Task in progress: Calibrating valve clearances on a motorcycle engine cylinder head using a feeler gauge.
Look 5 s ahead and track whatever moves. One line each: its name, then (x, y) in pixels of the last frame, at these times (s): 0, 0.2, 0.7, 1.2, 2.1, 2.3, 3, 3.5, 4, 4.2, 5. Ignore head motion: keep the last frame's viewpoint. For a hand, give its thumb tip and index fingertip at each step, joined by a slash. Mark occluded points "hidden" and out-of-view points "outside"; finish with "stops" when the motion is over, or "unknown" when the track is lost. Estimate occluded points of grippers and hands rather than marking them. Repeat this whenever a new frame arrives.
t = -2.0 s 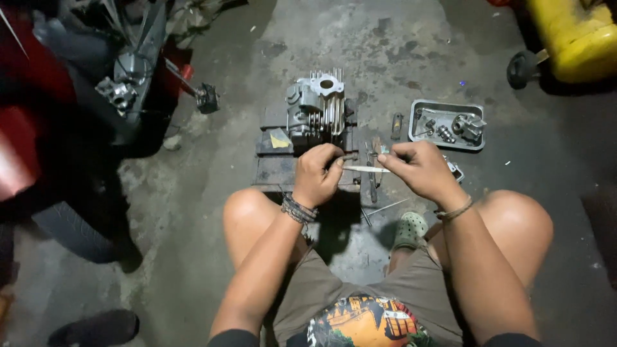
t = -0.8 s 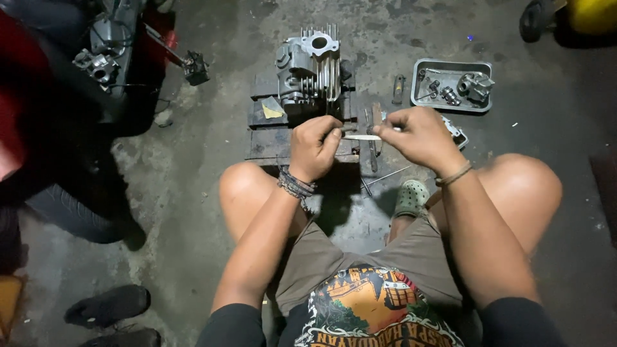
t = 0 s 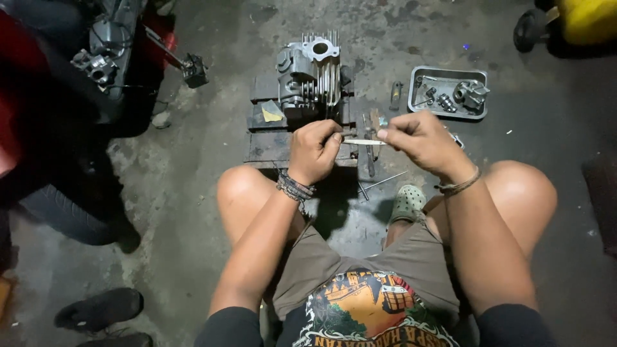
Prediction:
small thin metal blade: (372, 133) (372, 128) (361, 131) (364, 129) (358, 137) (365, 130) (363, 134) (364, 131) (358, 138) (367, 131) (364, 128)
right hand: (383, 137)/(397, 151) (384, 132)/(404, 146) (370, 134)/(392, 151) (373, 133)/(395, 149) (366, 140)/(393, 155) (372, 134)/(396, 150) (373, 139)/(397, 153) (375, 136)/(401, 149) (370, 145)/(395, 155) (375, 138)/(401, 150) (374, 133)/(394, 147)

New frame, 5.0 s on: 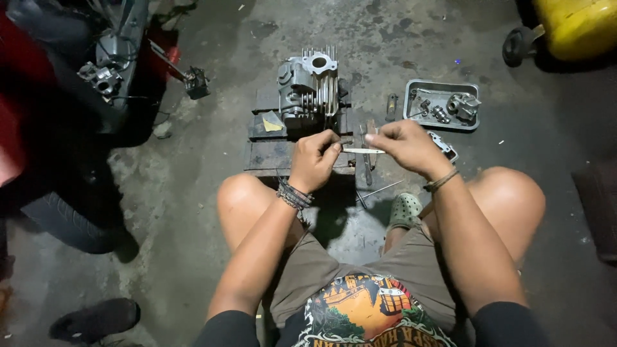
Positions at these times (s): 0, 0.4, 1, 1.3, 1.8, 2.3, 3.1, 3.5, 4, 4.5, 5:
small thin metal blade: (361, 138) (365, 137) (366, 139) (365, 141) (357, 153) (367, 142) (363, 142) (363, 145) (360, 144) (358, 150) (363, 143)
right hand: (371, 142)/(390, 156) (369, 142)/(393, 158) (375, 145)/(400, 158) (373, 147)/(400, 159) (369, 159)/(396, 166) (371, 146)/(398, 162) (373, 148)/(397, 160) (368, 150)/(395, 163) (372, 149)/(396, 161) (365, 152)/(391, 168) (371, 149)/(395, 161)

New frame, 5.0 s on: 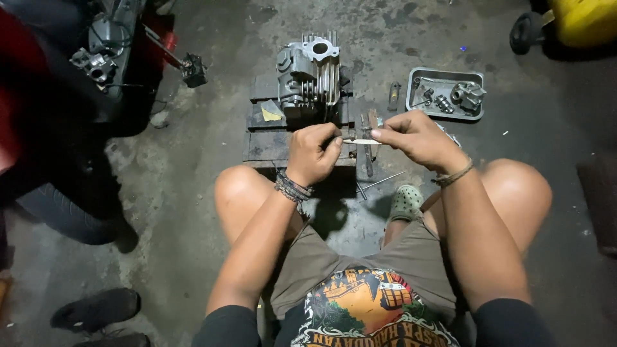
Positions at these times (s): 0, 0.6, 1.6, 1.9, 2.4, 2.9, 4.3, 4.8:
left hand: (340, 140)/(336, 142) (339, 139)/(337, 143) (340, 139)/(338, 142) (340, 138)/(338, 139) (342, 138)/(340, 137) (339, 136)/(337, 135) (342, 137)/(341, 133) (342, 132)/(344, 132)

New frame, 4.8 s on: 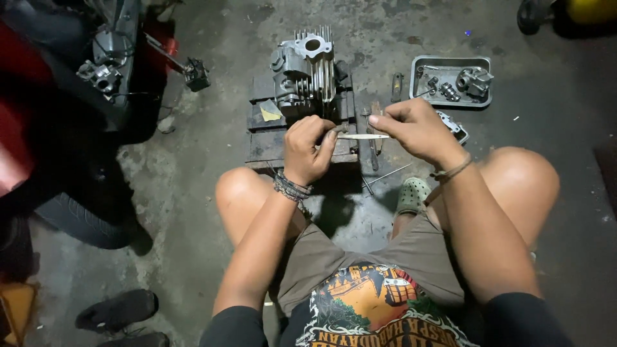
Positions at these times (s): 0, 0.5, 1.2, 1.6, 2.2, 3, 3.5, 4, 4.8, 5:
small metal engine valve: (339, 128) (339, 129) (337, 134) (339, 135) (340, 139) (343, 139) (347, 138) (344, 138) (299, 112) (298, 115)
small thin metal blade: (364, 118) (349, 134) (353, 130) (359, 127) (356, 130) (353, 141) (359, 137) (355, 139) (332, 137) (318, 144)
left hand: (335, 130)/(338, 130) (335, 132)/(335, 131) (334, 134)/(333, 136) (336, 134)/(334, 135) (338, 140)/(335, 140) (343, 140)/(338, 140) (345, 142)/(339, 140) (343, 139)/(338, 138) (290, 116)/(297, 121) (289, 119)/(295, 124)
right hand: (373, 124)/(402, 140) (361, 139)/(388, 151) (369, 135)/(397, 147) (370, 130)/(400, 144) (368, 133)/(401, 144) (367, 147)/(398, 154) (374, 139)/(405, 148) (368, 142)/(398, 150) (345, 137)/(351, 137) (334, 139)/(333, 134)

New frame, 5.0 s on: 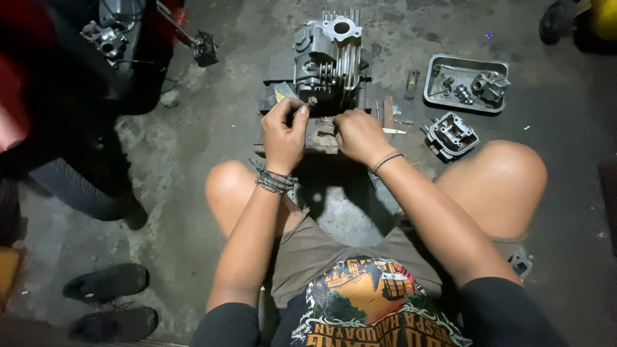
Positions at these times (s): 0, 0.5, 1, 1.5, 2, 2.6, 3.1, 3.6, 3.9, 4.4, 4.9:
small metal engine valve: (310, 102) (319, 100) (326, 100) (328, 102) (334, 114) (329, 118) (324, 98) (344, 126) (353, 131) (352, 138) (353, 137)
white-handled cleaning brush: (378, 129) (361, 130) (369, 131) (365, 131) (364, 122) (377, 128) (400, 112) (390, 117) (371, 129) (377, 123) (368, 134)
left hand: (301, 106)/(307, 111) (310, 105)/(315, 112) (318, 106)/(321, 112) (320, 106)/(323, 111) (326, 119)/(327, 122) (326, 126)/(324, 124) (319, 108)/(327, 100) (337, 126)/(348, 127) (348, 134)/(354, 139) (349, 138)/(353, 143) (346, 138)/(352, 146)
right hand: (342, 131)/(340, 126) (376, 130)/(381, 120) (373, 133)/(371, 126) (362, 128)/(377, 118) (377, 123)/(380, 125) (389, 130)/(389, 127) (417, 119)/(415, 110) (399, 120)/(402, 129) (369, 131)/(381, 142) (377, 121)/(389, 137) (366, 131)/(394, 137)

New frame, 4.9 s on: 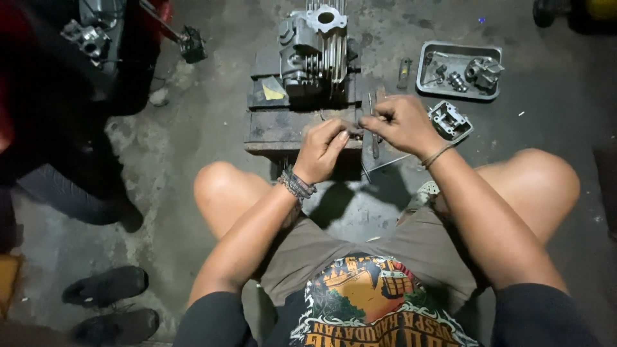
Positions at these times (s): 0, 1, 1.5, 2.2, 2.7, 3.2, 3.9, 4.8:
small metal engine valve: (350, 128) (346, 132) (348, 132) (344, 132) (349, 136) (355, 140) (352, 136) (358, 124)
white-handled cleaning brush: (362, 122) (368, 114) (361, 125) (364, 124) (361, 132) (377, 115) (377, 119) (383, 100)
left hand: (343, 130)/(349, 138) (341, 131)/(346, 140) (344, 134)/(342, 145) (338, 130)/(338, 146) (348, 139)/(344, 140) (354, 143)/(344, 142) (351, 139)/(345, 136) (354, 129)/(354, 126)
right hand: (364, 122)/(393, 128) (367, 109)/(396, 119) (351, 122)/(379, 125) (363, 123)/(390, 126) (353, 132)/(381, 134) (370, 120)/(399, 120) (369, 122)/(394, 125) (375, 100)/(403, 118)

